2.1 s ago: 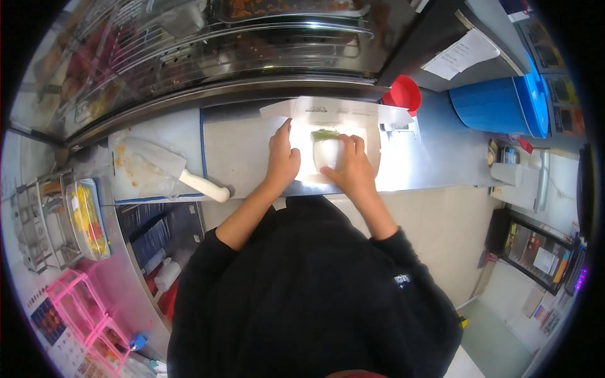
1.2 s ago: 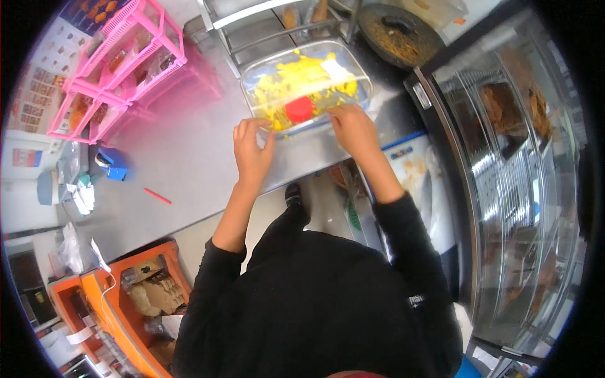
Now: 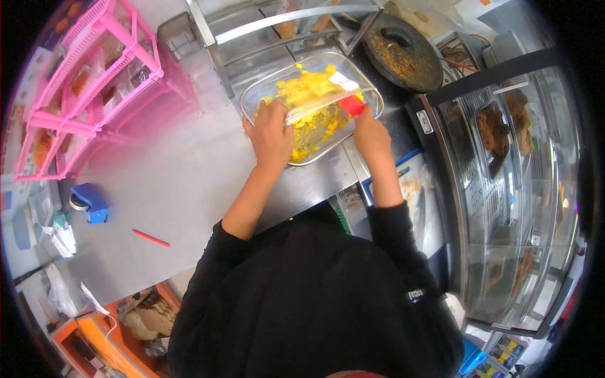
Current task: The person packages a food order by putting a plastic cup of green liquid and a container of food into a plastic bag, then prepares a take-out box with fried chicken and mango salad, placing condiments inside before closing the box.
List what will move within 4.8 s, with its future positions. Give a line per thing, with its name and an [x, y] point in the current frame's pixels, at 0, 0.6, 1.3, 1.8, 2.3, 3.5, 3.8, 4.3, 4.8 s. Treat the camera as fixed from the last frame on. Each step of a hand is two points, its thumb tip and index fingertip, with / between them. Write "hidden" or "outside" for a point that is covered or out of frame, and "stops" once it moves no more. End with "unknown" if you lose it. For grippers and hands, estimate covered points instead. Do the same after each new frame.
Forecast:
red scoop: [353, 105] [310, 100] [298, 147] [307, 112] [294, 146] [317, 133] [323, 129] [301, 128] [297, 144]
left hand: [286, 121]/[285, 109] [288, 125]/[290, 107] [292, 165]/[280, 153] [296, 163]/[282, 152] [290, 160]/[278, 150] [281, 150]/[273, 138] [277, 154]/[267, 142] [275, 147]/[268, 149] [275, 153]/[267, 154]
right hand: [356, 115]/[366, 107] [321, 119]/[323, 114] [314, 157]/[309, 138] [311, 124]/[316, 115] [314, 149]/[305, 131] [334, 120]/[334, 127] [340, 119]/[339, 127] [312, 138]/[315, 124] [307, 141]/[307, 137]

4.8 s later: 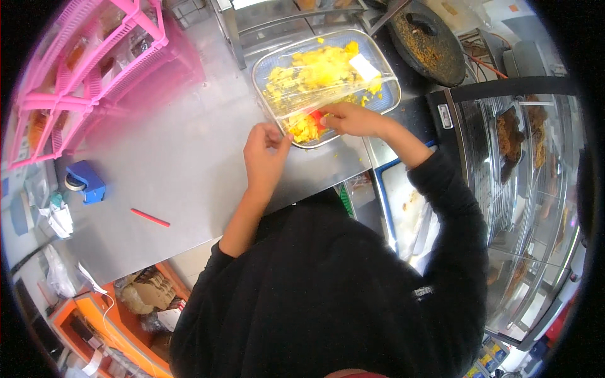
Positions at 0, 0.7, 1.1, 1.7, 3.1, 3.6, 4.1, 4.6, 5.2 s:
red scoop: [310, 123] [315, 123] [333, 125] [428, 256] [440, 267] [329, 106] [333, 102] stops
white-handled knife: [423, 227] [423, 227] [423, 227] [423, 227] [423, 227] [423, 227] [414, 235] [434, 250] [433, 252]
clear plastic glove: hidden hidden hidden hidden hidden hidden [413, 230] [413, 230] [389, 240]
left hand: [286, 131]/[278, 132] [302, 115]/[300, 113] [283, 99]/[290, 90] [424, 214]/[426, 210] [413, 222]/[424, 218] [285, 100]/[285, 93] [402, 243]/[411, 237] [410, 233]/[413, 232] [390, 245]/[384, 241]
right hand: [321, 120]/[320, 116] [329, 109]/[334, 116] [352, 113]/[356, 122] [432, 271]/[428, 258] [436, 281]/[436, 270] [335, 119]/[331, 97] [405, 263]/[419, 255] [426, 264]/[442, 259] [393, 270]/[394, 266]

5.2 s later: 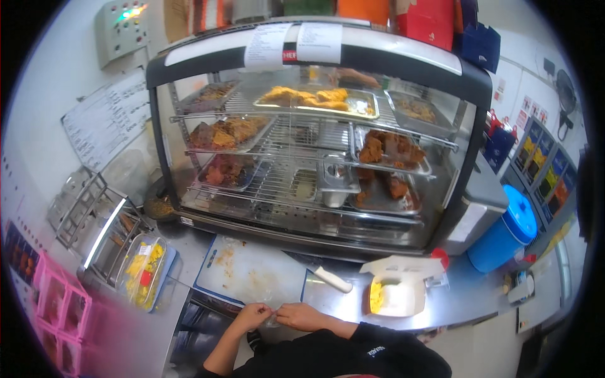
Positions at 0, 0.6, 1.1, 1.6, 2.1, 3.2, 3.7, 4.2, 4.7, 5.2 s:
white-handled knife: [317, 270] [317, 270] [317, 270] [317, 270] [317, 270] [317, 270] [317, 270] [317, 270] [317, 270] [320, 286]
clear plastic glove: [269, 307] [279, 280] [260, 258] [440, 220] [388, 217] [438, 298] [416, 310] [338, 314] [260, 274] [251, 269]
fried chicken piece: hidden hidden hidden hidden hidden [429, 274] [412, 290] stops
sliding glass warmer door: [383, 161] [383, 161] [383, 161] [383, 165] [320, 149] [304, 167] stops
left hand: [272, 309]/[271, 312] [301, 304]/[298, 299] [261, 301]/[258, 297] [221, 293]/[201, 271] [252, 297]/[233, 275] [384, 305]/[396, 291] [383, 300]/[392, 286] [302, 289]/[303, 280] [246, 270]/[243, 257] [275, 302]/[270, 289]
right hand: [285, 320]/[281, 317] [267, 288]/[264, 275] [270, 246]/[252, 234] [437, 193]/[455, 190] [385, 189]/[390, 172] [429, 270]/[429, 269] [412, 288]/[414, 291] [325, 302]/[324, 295] [283, 303]/[273, 292] [347, 313]/[354, 305]

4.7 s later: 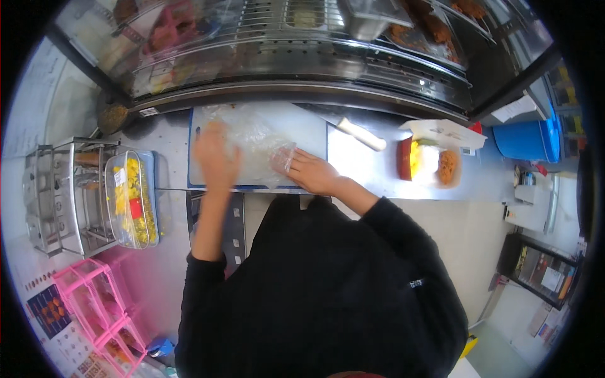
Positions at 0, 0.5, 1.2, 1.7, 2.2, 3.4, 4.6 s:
paper take-out box: [431, 158] [431, 158] [431, 158] [431, 158] [431, 158] [279, 196] [146, 319]
white-handled knife: [340, 124] [335, 140] [282, 151] [282, 151] [282, 151] hidden hidden
clear plastic glove: [260, 146] [244, 141] [257, 157] [257, 157] [257, 157] hidden hidden
sliding glass warmer door: [255, 43] [255, 43] outside [431, 7] [441, 55] hidden hidden
left hand: [239, 146]/[229, 131] [285, 174]/[275, 158] [262, 121]/[248, 109] unknown
right hand: [297, 174]/[281, 164] [370, 172]/[378, 162] outside [498, 66]/[517, 78] [500, 87]/[513, 82] [299, 147]/[300, 126] [149, 251]/[141, 253]

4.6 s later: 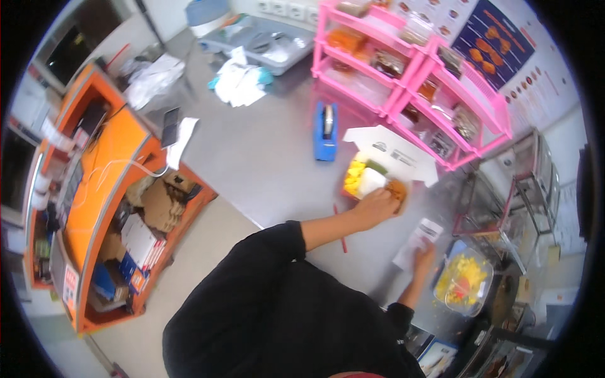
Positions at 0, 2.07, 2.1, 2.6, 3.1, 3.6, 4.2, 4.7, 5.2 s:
white paper order receipt: [419, 244] [389, 234] stops
clear sauce packet: [389, 63] [381, 60] [374, 56] [307, 178] [314, 258] [315, 253] [314, 224] [322, 193] [325, 140]
left hand: [390, 207]/[392, 205] [236, 177]/[233, 161] [238, 172]/[237, 158] [281, 166]/[298, 150] [286, 186]/[291, 179] [277, 253]/[277, 248] [297, 226]/[299, 209] [287, 199]/[281, 177] [371, 82]/[352, 29]
right hand: [418, 246]/[423, 234] [387, 65]/[386, 63] [383, 66]/[382, 64] [339, 169]/[332, 160] [336, 200]/[334, 198] [336, 261]/[333, 251] [327, 210]/[324, 210] [348, 180]/[339, 177] [321, 170]/[318, 149]

